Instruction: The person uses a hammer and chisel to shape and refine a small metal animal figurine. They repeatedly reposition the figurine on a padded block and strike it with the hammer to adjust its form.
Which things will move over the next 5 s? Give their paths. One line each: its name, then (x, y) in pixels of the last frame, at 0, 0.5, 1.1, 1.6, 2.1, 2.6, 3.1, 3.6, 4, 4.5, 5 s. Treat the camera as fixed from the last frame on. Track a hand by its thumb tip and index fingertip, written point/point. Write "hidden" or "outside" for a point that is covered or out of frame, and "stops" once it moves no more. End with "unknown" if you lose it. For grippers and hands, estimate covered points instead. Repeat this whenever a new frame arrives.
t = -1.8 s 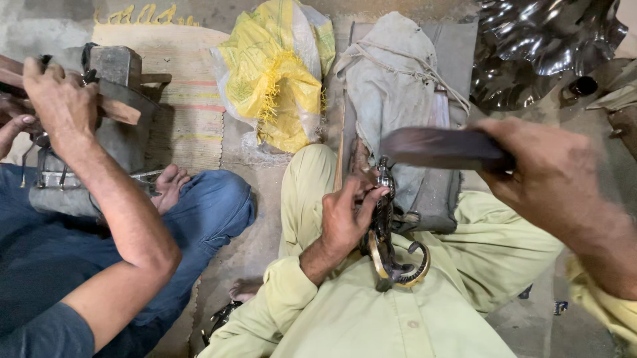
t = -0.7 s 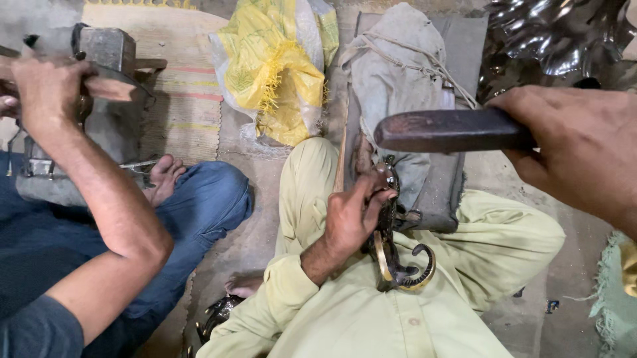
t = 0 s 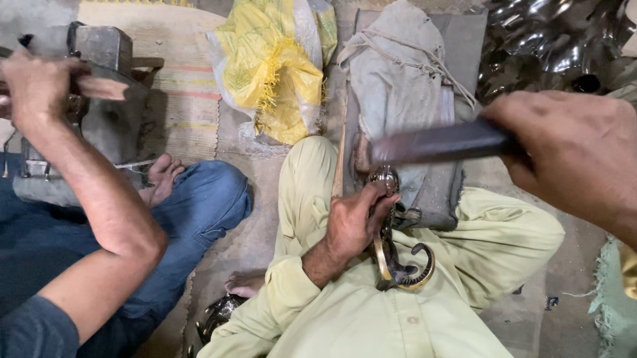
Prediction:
dark wooden mallet stick: (498, 137) (506, 141) (498, 138) (502, 143) (494, 120) (495, 124) (497, 121) (481, 121) (494, 120) (500, 135) (502, 140)
small rusty chisel: (380, 186) (386, 185) (378, 183) (380, 184) (378, 180) (377, 180) (376, 180) (371, 182) (374, 181) (371, 185) (357, 183)
left hand: (395, 200)/(386, 187) (392, 198)/(383, 188) (390, 198)/(379, 185) (395, 200)/(380, 189) (384, 198)/(379, 178) (389, 200)/(379, 188) (390, 198)/(381, 186) (387, 200)/(378, 186) (391, 201)/(378, 191) (388, 201)/(377, 191) (377, 193)/(367, 189)
right hand: (497, 141)/(491, 123) (504, 149)/(495, 125) (501, 135)/(489, 126) (503, 145)/(487, 131) (503, 134)/(498, 111) (498, 130)/(487, 112) (490, 127)/(474, 106) (481, 133)/(470, 105) (487, 122)/(469, 106) (501, 139)/(482, 128) (500, 148)/(483, 129)

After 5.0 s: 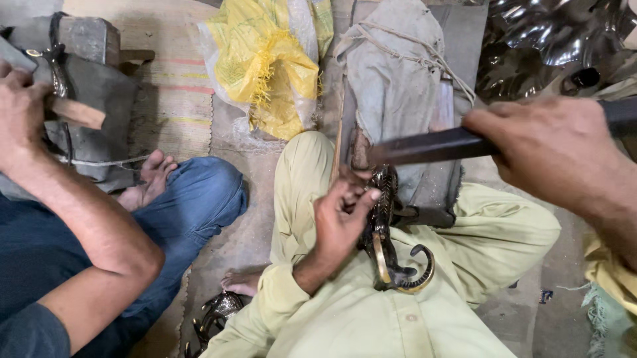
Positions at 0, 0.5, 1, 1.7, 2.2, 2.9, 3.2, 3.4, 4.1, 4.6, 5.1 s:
dark wooden mallet stick: (503, 137) (477, 179) (497, 144) (485, 135) (486, 124) (471, 120) (469, 129) (477, 136) (452, 119) (481, 132) (491, 157)
small rusty chisel: (354, 181) (385, 186) (386, 187) (376, 187) (368, 187) (357, 188) (364, 186) (365, 188) (363, 186) (357, 188) (393, 185)
left hand: (375, 191)/(364, 186) (392, 207)/(383, 183) (391, 210)/(381, 187) (380, 208)/(377, 187) (379, 207)/(373, 190) (373, 206)/(366, 190) (377, 206)/(370, 190) (378, 203)/(368, 189) (374, 203)/(371, 187) (372, 202)/(363, 187) (392, 206)/(392, 179)
right hand: (500, 145)/(484, 125) (475, 200)/(472, 168) (489, 147)/(475, 131) (478, 140)/(465, 120) (461, 134)/(448, 121) (452, 133)/(429, 122) (455, 146)/(437, 118) (468, 141)/(450, 123) (464, 137)/(454, 117) (468, 151)/(450, 127) (501, 160)/(507, 138)

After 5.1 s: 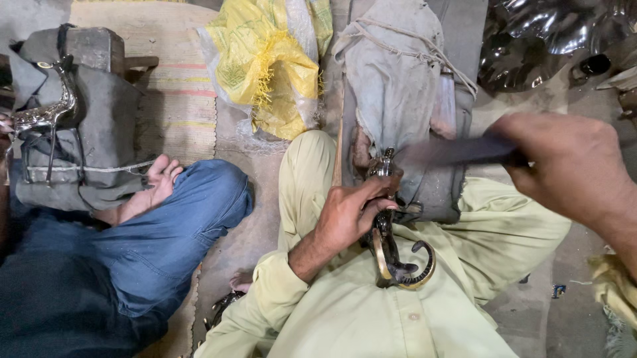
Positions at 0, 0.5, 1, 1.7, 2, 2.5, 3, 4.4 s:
dark wooden mallet stick: (493, 151) (501, 143) (510, 149) (504, 180) (499, 165) (494, 169) (509, 172) (508, 208)
small rusty chisel: (393, 183) (393, 187) (390, 184) (400, 184) (399, 189) (406, 184) (412, 184) (344, 143)
left hand: (392, 204)/(392, 177) (396, 207)/(387, 185) (400, 203)/(392, 182) (398, 208)/(395, 184) (400, 210)/(397, 185) (404, 208)/(398, 183) (407, 208)/(404, 183) (356, 168)/(352, 149)
right hand: (502, 155)/(508, 132) (507, 156)/(509, 138) (513, 168)/(515, 141) (515, 197)/(514, 172) (499, 180)/(500, 156) (521, 183)/(515, 161) (524, 193)/(526, 161) (482, 215)/(492, 200)

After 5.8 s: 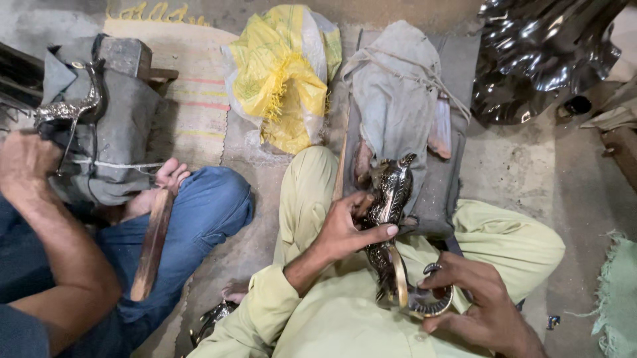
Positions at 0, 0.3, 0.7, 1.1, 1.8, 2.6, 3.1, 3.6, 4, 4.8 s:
small rusty chisel: (358, 207) (354, 180) (371, 184) (340, 226) (363, 135) (422, 32) (456, 111) (367, 167) hidden hidden
metal animal figurine with curved golden horns: (391, 229) (393, 200) (434, 172) (446, 191) (445, 158) (425, 169) stops
thin grey rope: (410, 74) (410, 74) (410, 74) (410, 74) (410, 74) (423, 45) (474, 107) (414, 172) (381, 166) (392, 171)
left hand: (390, 232)/(373, 215) (392, 193)/(382, 169) (421, 186)/(408, 175) (366, 219)/(366, 209) (381, 153)/(375, 112) (429, 49)/(425, 27) (463, 119)/(458, 100) (369, 167)/(376, 152) (346, 151)/(351, 144) (365, 128)/(363, 120)
right hand: (422, 329)/(427, 283) (412, 300)/(442, 231) (491, 194)/(508, 160) (507, 114)/(477, 134) (514, 76)/(480, 101) (446, 94)/(454, 65) (465, 108)/(469, 102) (414, 199)/(456, 164) (411, 192)/(445, 152) (411, 195)/(439, 154)

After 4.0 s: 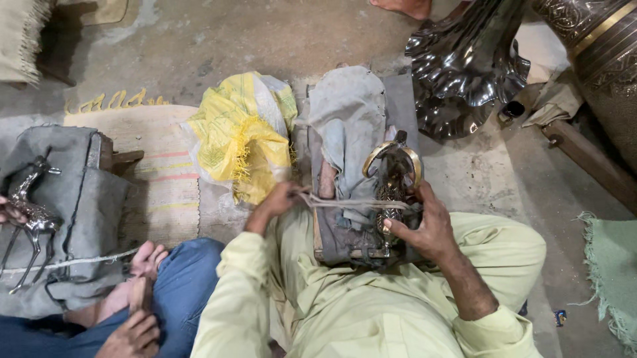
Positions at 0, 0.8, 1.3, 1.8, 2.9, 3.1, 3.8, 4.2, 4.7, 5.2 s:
dark wooden mallet stick: hidden hidden hidden hidden hidden hidden hidden (505, 203) (503, 235) (501, 220)
small rusty chisel: hidden hidden hidden hidden hidden hidden (337, 217) (391, 220) (397, 233) (395, 223)
thin grey rope: (353, 203) (366, 204) (363, 208) (364, 207) (364, 209) (365, 208) (365, 196) stops
left hand: (318, 195)/(321, 187) (332, 169)/(329, 161) (333, 170)/(329, 161) (328, 165)/(323, 166) (328, 168)/(326, 166) (318, 172)/(315, 159) (347, 222)/(342, 203) (397, 230)/(397, 212) (398, 233)/(402, 219) (386, 229)/(397, 214)
right hand: (386, 222)/(407, 177) (387, 225)/(403, 180) (387, 230)/(406, 183) (388, 227)/(408, 178) (389, 231)/(410, 182) (406, 220)/(417, 176) (430, 189)/(421, 192) (500, 212)/(490, 197) (518, 232)/(496, 195) (524, 217)/(511, 193)

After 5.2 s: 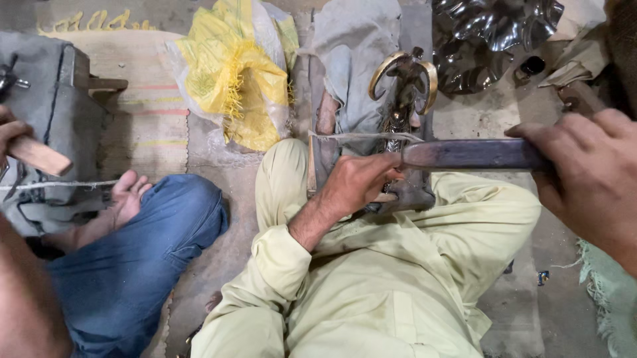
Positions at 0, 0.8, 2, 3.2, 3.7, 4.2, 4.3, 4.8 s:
dark wooden mallet stick: (518, 155) (511, 145) (502, 129) (480, 134) (488, 135) (521, 131) (502, 137) (497, 130)
small rusty chisel: (395, 167) (389, 167) (383, 163) hidden (344, 142) (384, 162) (378, 165) (376, 161)
left hand: (384, 173)/(399, 156) (378, 171)/(391, 152) (377, 170)/(379, 158) (372, 173)/(380, 154) (363, 156)/(357, 143) (388, 169)/(388, 155) stops
right hand: (536, 164)/(528, 135) (538, 156)/(523, 122) (517, 137)/(499, 99) (505, 133)/(483, 103) (507, 143)/(489, 108) (514, 137)/(505, 102) (540, 140)/(508, 115) (537, 127)/(505, 103)

